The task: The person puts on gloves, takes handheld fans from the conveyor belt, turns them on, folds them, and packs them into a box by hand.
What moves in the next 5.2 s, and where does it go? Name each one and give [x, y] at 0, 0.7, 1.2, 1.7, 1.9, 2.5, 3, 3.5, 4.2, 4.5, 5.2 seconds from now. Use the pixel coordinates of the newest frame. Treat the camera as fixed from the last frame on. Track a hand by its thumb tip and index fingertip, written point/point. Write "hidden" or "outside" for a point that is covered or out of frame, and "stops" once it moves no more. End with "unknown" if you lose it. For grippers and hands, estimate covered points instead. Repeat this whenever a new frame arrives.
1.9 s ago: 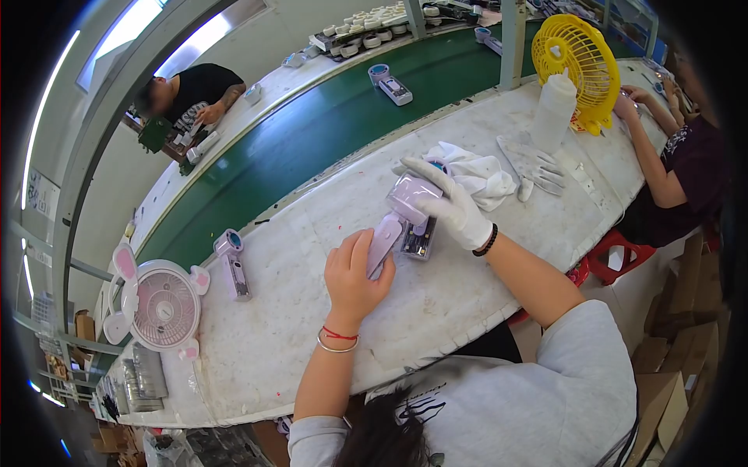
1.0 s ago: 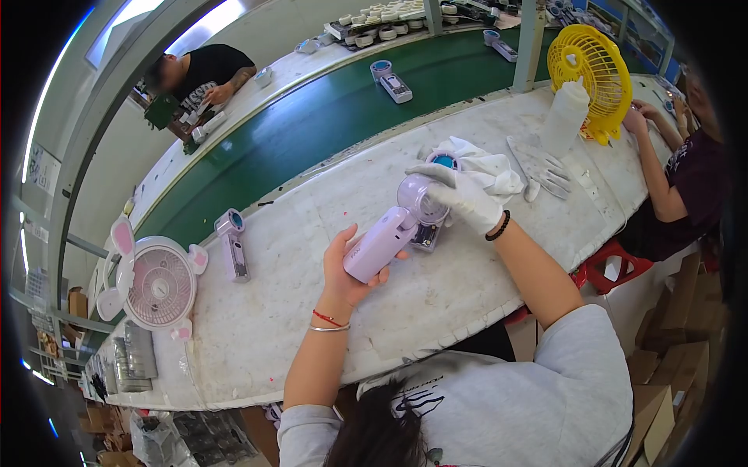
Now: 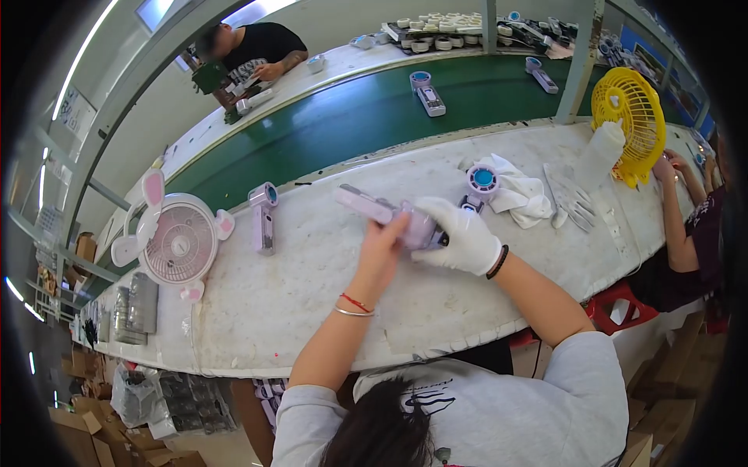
lilac handheld fan: [392, 217] [299, 209] [292, 207] [259, 229] [259, 237] [255, 243] stops
lilac handheld fan: [263, 217] [263, 217] [265, 206] [242, 223] [237, 229] [234, 241] stops
lilac handheld fan: [427, 95] [427, 95] [427, 95] [427, 95] [427, 95] [427, 95] [432, 111] [549, 234] [490, 220] [486, 216] [475, 218]
left hand: [388, 209]/[390, 201] [292, 219]/[286, 219] [301, 229]/[279, 215] [271, 250]/[249, 244] [264, 244]/[245, 237] [399, 113]/[373, 107] [404, 125]/[402, 134] [451, 249]/[452, 225] [435, 248]/[430, 229] [436, 246]/[431, 227] [438, 245]/[430, 215]
right hand: [422, 252]/[423, 201] [448, 214]/[449, 187] [452, 215]/[452, 191] [476, 182]/[486, 158] [463, 183]/[478, 155] [466, 186]/[476, 160] [467, 181]/[477, 157] [488, 176]/[484, 152] [470, 187]/[458, 169] [470, 186]/[461, 169] [462, 206]/[467, 163]

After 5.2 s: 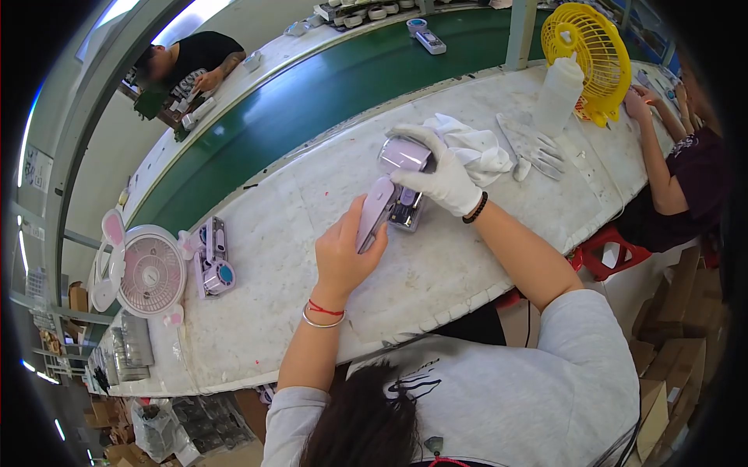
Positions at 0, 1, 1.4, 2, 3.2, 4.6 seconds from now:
lilac handheld fan: [407, 207] [407, 207] [407, 207] [407, 207] [412, 183] [404, 190]
lilac handheld fan: [386, 195] [377, 205] [377, 204] [331, 199] [230, 245] [230, 245]
left hand: [380, 225]/[363, 196] [335, 210]/[371, 211] [337, 212]/[372, 212] [315, 218]/[311, 203] [418, 213]/[395, 189] [405, 215]/[400, 184]
right hand: [396, 178]/[395, 130] [409, 152]/[393, 159] [403, 153]/[392, 149] [409, 146]/[404, 133] [414, 141]/[415, 127] [402, 152]/[400, 127]

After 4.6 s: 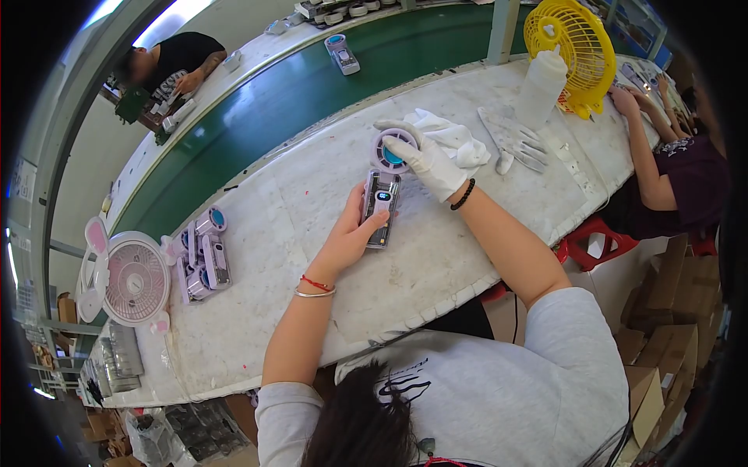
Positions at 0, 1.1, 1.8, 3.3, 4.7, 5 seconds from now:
lilac handheld fan: [385, 187] [374, 187] [378, 191] [384, 220] [225, 249] [226, 247]
left hand: [386, 211]/[381, 181] [363, 206]/[374, 182] [359, 201]/[385, 191] [333, 218]/[355, 216] [228, 224]/[217, 200] [275, 141]/[265, 120]
right hand: [381, 148]/[379, 123] [385, 145]/[380, 127] [397, 129]/[377, 127] [392, 146]/[371, 145] [378, 188]/[364, 185] [377, 184]/[365, 184]

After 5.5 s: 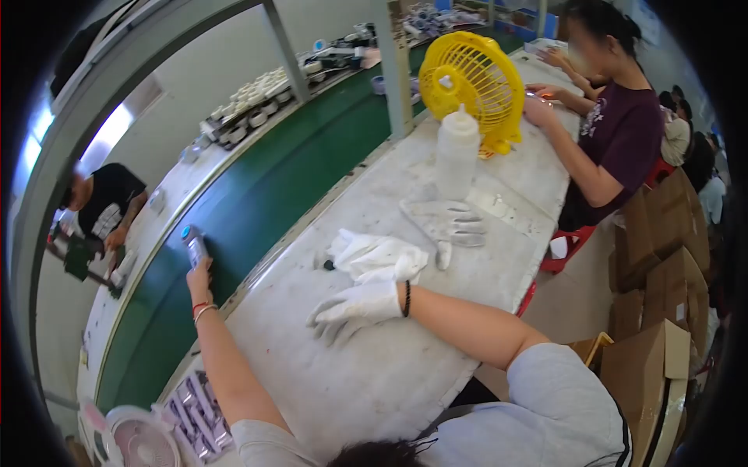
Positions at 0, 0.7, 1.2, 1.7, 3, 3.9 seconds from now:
lilac handheld fan: [195, 248] [389, 388] [365, 370] [351, 363] [356, 367] [336, 365]
translucent white squeeze bottle: [457, 154] [457, 154] [457, 154] [457, 154] [457, 154] [456, 132]
left hand: [207, 257]/[201, 262] [327, 350]/[319, 332] [341, 333]/[343, 330] [342, 333]/[343, 326] [357, 338]/[344, 329] [358, 338]/[348, 332]
right hand: [319, 317]/[311, 326] [331, 265]/[321, 269] [324, 278]/[318, 269] [327, 277]/[320, 263] [335, 271]/[319, 254] [442, 143]/[461, 95]

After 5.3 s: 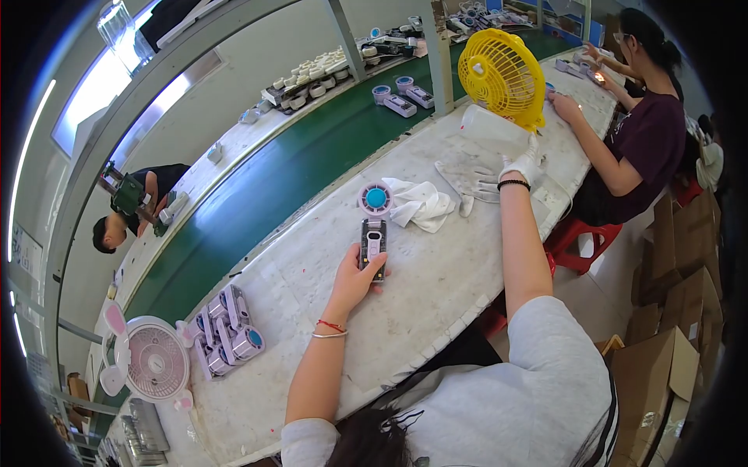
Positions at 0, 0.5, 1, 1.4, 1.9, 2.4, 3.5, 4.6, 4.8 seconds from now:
lilac handheld fan: [374, 231] [374, 231] [374, 232] [373, 240] [371, 238] [373, 238] [378, 231] [373, 214] [372, 217]
translucent white squeeze bottle: [497, 130] [499, 113] [481, 124] stops
left hand: [385, 254]/[377, 251] [385, 254]/[377, 251] [384, 255]/[378, 253] [384, 253]/[378, 254] [383, 250]/[378, 255] [382, 251]/[378, 254] [387, 259]/[370, 251] [362, 251]/[326, 230] [366, 256]/[338, 233]
right hand: [532, 131]/[534, 141] [483, 108]/[511, 83] [409, 175]/[404, 143] [386, 225]/[373, 197] [383, 227]/[369, 203] [380, 225]/[368, 199] [391, 198]/[384, 179] [402, 221]/[392, 175] [404, 222]/[390, 178]

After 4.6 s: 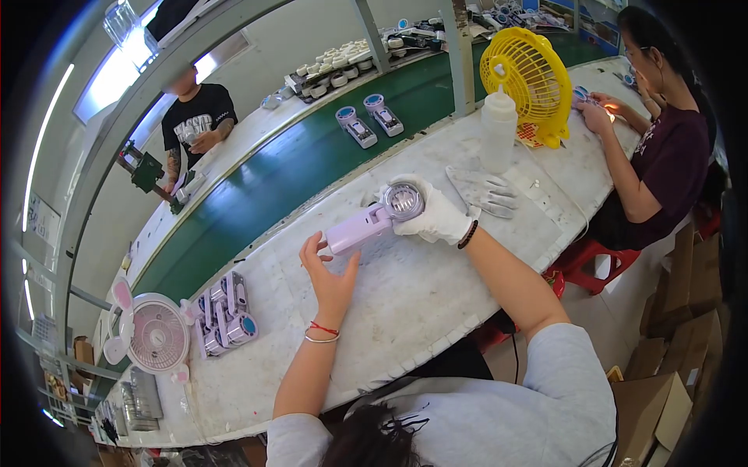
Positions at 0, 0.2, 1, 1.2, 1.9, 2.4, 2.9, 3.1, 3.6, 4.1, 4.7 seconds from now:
lilac handheld fan: [374, 217] [373, 219] [287, 265] [243, 281] [250, 295] stops
lilac handheld fan: [356, 127] [356, 127] [356, 127] [356, 127] [356, 127] [356, 127] [356, 127] [337, 120] [325, 132] [357, 169] [352, 209]
lilac handheld fan: [383, 114] [383, 114] [383, 114] [383, 114] [383, 114] [383, 114] [383, 114] [357, 116] [346, 137] [383, 182] [385, 197]
left hand: [355, 256]/[320, 232] [357, 262]/[329, 238] [281, 295]/[268, 284] [248, 302]/[233, 294] [300, 279]/[291, 262] [334, 195]/[322, 182] [362, 147]/[331, 146] [357, 148]/[329, 150] [348, 162]/[334, 169] [378, 214]/[359, 212] [365, 235]/[344, 212]
right hand: [397, 230]/[391, 181] [398, 232]/[390, 184] [392, 209]/[378, 200] [392, 210]/[378, 202] [391, 226]/[386, 222] [383, 230]/[379, 217] [382, 227]/[384, 220] [382, 227]/[382, 222] [393, 202]/[389, 197] [407, 190]/[401, 186] [417, 183]/[413, 169]

